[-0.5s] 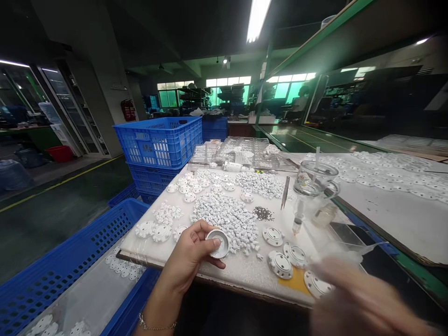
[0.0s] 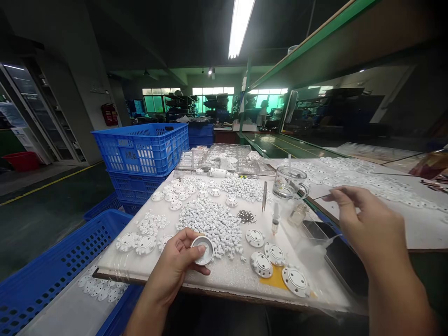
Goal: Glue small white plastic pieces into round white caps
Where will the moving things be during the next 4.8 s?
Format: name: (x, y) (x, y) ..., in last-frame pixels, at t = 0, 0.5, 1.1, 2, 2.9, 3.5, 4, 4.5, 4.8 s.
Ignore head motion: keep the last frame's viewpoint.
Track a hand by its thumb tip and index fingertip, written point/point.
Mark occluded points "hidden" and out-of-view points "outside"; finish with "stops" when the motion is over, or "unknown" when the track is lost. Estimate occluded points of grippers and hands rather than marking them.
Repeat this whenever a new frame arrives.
round white cap: (202, 250) (213, 263) (217, 269) (226, 268) (248, 267) (254, 268) (242, 259) (224, 264) (223, 266)
small white plastic piece: hidden hidden hidden hidden (242, 262) (248, 258) (238, 251) hidden hidden
left hand: (208, 245)/(199, 244) (216, 259)/(208, 249) (217, 282)/(223, 266) (200, 178)/(198, 176) (245, 267)/(243, 263) (243, 274)/(259, 263) (233, 266)/(237, 266) (215, 267)/(222, 264) (220, 268)/(228, 260)
right hand: (333, 187)/(330, 193) (313, 226)/(319, 213) (231, 267)/(228, 267) (238, 266)/(237, 269) (253, 265)/(251, 271) (256, 263)/(258, 278) (251, 268)/(249, 274) (285, 280)/(290, 270) (243, 283)/(231, 268)

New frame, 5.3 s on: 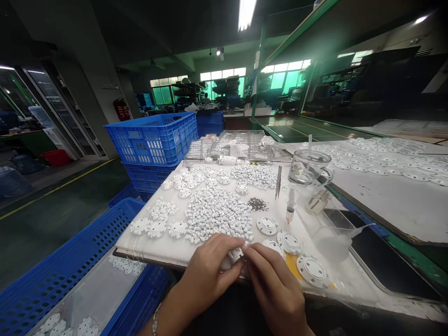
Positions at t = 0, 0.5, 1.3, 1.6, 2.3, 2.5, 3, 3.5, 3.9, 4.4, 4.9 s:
round white cap: (234, 254) (239, 252) (225, 245) (213, 234) (211, 230) stops
translucent squeeze bottle: (335, 246) (335, 246) (338, 253) (364, 261) (258, 247) (258, 247) (260, 247) (355, 261) (336, 250) (337, 244) (337, 244)
left hand: (238, 262)/(245, 244) (234, 256)/(241, 250) (230, 246)/(223, 241) (221, 232)/(207, 224) (218, 229)/(207, 222) stops
right hand: (253, 262)/(243, 248) (321, 263)/(363, 262) (329, 248)/(345, 247) (352, 257)/(352, 252) (251, 239)/(266, 244) (252, 238)/(264, 241) (253, 237)/(265, 240) (353, 244)/(389, 257) (333, 249)/(364, 248) (323, 184)/(328, 186) (327, 257)/(320, 248)

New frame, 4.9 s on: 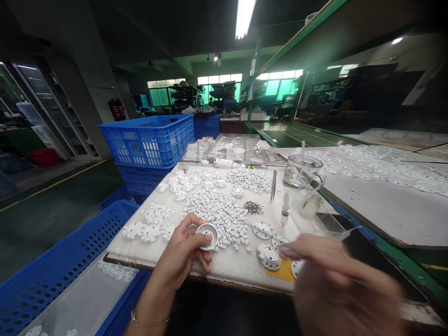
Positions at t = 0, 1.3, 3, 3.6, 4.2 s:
round white cap: (206, 236) (207, 237) (208, 237) (219, 244) (221, 248)
left hand: (214, 233)/(202, 229) (214, 234)/(202, 229) (215, 234)/(203, 227) (224, 253)/(222, 236) (222, 255)/(225, 242)
right hand: (321, 261)/(315, 252) (372, 182)/(365, 185) unknown

